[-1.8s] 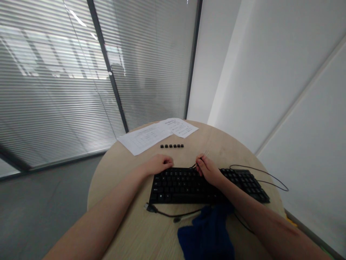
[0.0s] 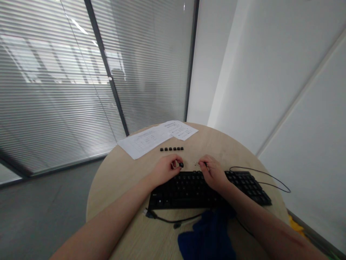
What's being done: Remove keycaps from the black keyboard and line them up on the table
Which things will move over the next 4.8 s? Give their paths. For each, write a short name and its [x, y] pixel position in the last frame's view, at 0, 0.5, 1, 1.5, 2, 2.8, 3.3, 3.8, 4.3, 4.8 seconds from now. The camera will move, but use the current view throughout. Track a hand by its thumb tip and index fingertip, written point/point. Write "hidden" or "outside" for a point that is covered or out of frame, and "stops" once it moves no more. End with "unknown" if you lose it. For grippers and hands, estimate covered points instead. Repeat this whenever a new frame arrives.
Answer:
wire keycap puller: [204, 164] [203, 165] [200, 172] [204, 165] hidden hidden [223, 156] [203, 161] [205, 160] [204, 163]
black keycap: [181, 165] [185, 166] [188, 168] [195, 164] [189, 149] [186, 148] stops
left hand: [179, 169]/[182, 165] [182, 169]/[185, 165] [184, 171]/[187, 167] [181, 169]/[180, 169] [181, 171]/[178, 174] [182, 172]/[178, 176] [178, 170]/[176, 173] stops
right hand: [200, 163]/[198, 167] [200, 164]/[192, 161] [191, 172]/[189, 167] [197, 167]/[197, 165] [191, 151]/[191, 150] [191, 148]/[191, 148] [226, 139]/[214, 149] [202, 156]/[202, 161] [204, 153]/[204, 159] [203, 156]/[204, 162]

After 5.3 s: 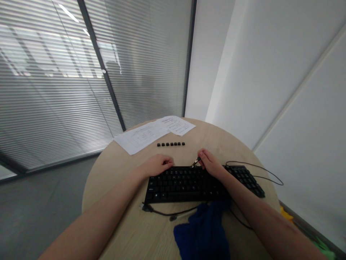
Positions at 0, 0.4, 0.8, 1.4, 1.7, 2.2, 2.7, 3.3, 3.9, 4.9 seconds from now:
wire keycap puller: [199, 159] [198, 160] [198, 160] [197, 161] [198, 161] [202, 157] [195, 165] [191, 171] [191, 165] [196, 164]
black keycap: [192, 168] [192, 168] [192, 168] [192, 168] [192, 168] [192, 160] [184, 163] [180, 162] [179, 160] [183, 161]
left hand: [172, 165]/[170, 169] [172, 165]/[170, 168] [172, 165]/[170, 169] [172, 165]/[170, 169] [172, 165]/[170, 169] [172, 165]/[170, 168] [181, 164]/[179, 165] [180, 165]/[177, 167] [178, 162]/[175, 164] [183, 164]/[180, 165]
right hand: [198, 153]/[199, 159] [197, 153]/[199, 160] [197, 154]/[198, 161] [195, 158]/[196, 163] [198, 156]/[197, 163] [205, 152]/[202, 157] [194, 167]/[192, 168] [187, 173]/[187, 174] [189, 165]/[187, 167] [191, 164]/[187, 160]

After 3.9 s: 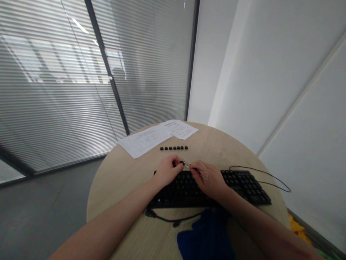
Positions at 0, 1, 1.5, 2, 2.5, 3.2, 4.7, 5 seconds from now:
wire keycap puller: [195, 169] [200, 168] [202, 167] hidden hidden [216, 155] [205, 166] [203, 165]
black keycap: [182, 163] [187, 165] [193, 165] [194, 149] [191, 148] stops
left hand: [181, 165]/[179, 167] [187, 168]/[183, 168] [185, 167]/[184, 169] [178, 169]/[178, 170] [177, 169]/[176, 172] [176, 168]/[173, 171] stops
right hand: [193, 169]/[191, 171] [195, 168]/[190, 164] [196, 167]/[195, 164] [196, 150]/[196, 149] [193, 149]/[192, 148] [216, 142]/[210, 152] [203, 160]/[204, 167] [201, 165]/[202, 168]

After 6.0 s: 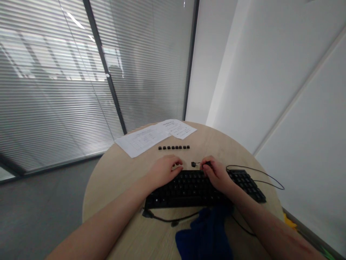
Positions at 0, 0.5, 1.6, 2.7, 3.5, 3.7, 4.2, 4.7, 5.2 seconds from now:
wire keycap puller: [207, 164] [198, 178] [192, 179] [202, 172] [199, 177] [199, 177] [210, 166] hidden hidden
black keycap: [194, 164] [186, 168] [183, 167] [182, 167] [187, 172] [188, 173] [199, 163] [198, 151] [192, 146]
left hand: [181, 167]/[180, 166] [185, 172]/[183, 169] [180, 173]/[182, 166] [181, 173]/[183, 164] [185, 178]/[189, 166] [186, 178]/[190, 166] [178, 171]/[182, 170] [177, 172]/[180, 172] [177, 173]/[180, 173]
right hand: [203, 165]/[201, 167] [192, 180]/[192, 179] [189, 182]/[189, 183] [198, 167]/[195, 171] [191, 176]/[188, 173] [191, 176]/[188, 173] [201, 166]/[201, 163] [198, 152]/[199, 152] [193, 148]/[193, 147]

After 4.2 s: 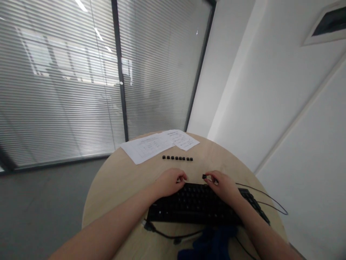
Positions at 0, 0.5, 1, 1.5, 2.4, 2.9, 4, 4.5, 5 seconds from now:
wire keycap puller: [215, 181] hidden hidden hidden [218, 174] [215, 179] [214, 179] [215, 178] [212, 189]
black keycap: [204, 176] [201, 164] [195, 159] stops
black keycap: hidden hidden hidden hidden hidden [207, 185] [207, 185] [206, 180] [198, 182]
left hand: [183, 183]/[187, 182] [181, 184]/[184, 184] [181, 184]/[184, 185] [181, 184]/[183, 185] [181, 182]/[182, 183] [181, 182]/[182, 184] [181, 182]/[181, 184] [181, 181]/[182, 182] [192, 182]/[190, 181]
right hand: [206, 180]/[205, 176] [201, 165]/[202, 165] [197, 161]/[196, 160] [198, 157]/[197, 156] [218, 172]/[216, 173] [215, 172]/[214, 179] [213, 176]/[211, 180] [214, 176]/[213, 179] [208, 189]/[204, 186]

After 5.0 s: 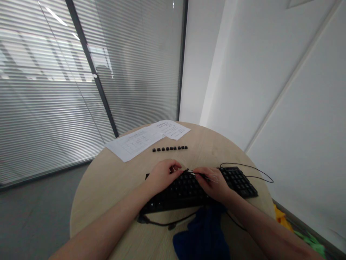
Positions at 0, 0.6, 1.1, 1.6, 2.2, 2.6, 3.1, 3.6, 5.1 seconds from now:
wire keycap puller: [201, 175] [196, 181] [195, 177] [207, 169] [202, 180] [200, 179] [208, 170] hidden [210, 155]
black keycap: [187, 170] [183, 168] [180, 168] [179, 166] [188, 174] [188, 174] [196, 164] [195, 149] [187, 147]
left hand: [182, 171]/[181, 170] [182, 172]/[180, 173] [179, 171]/[177, 173] [178, 169]/[176, 171] [187, 179]/[184, 180] [186, 179]/[185, 181] [183, 177]/[187, 175] [179, 176]/[180, 173] [179, 176]/[180, 173]
right hand: [197, 175]/[193, 173] [193, 183]/[188, 180] [195, 178]/[187, 175] [208, 169]/[198, 169] [192, 178]/[189, 174] [191, 178]/[189, 175] [199, 166]/[197, 164] [197, 151]/[198, 150] [211, 150]/[207, 154]

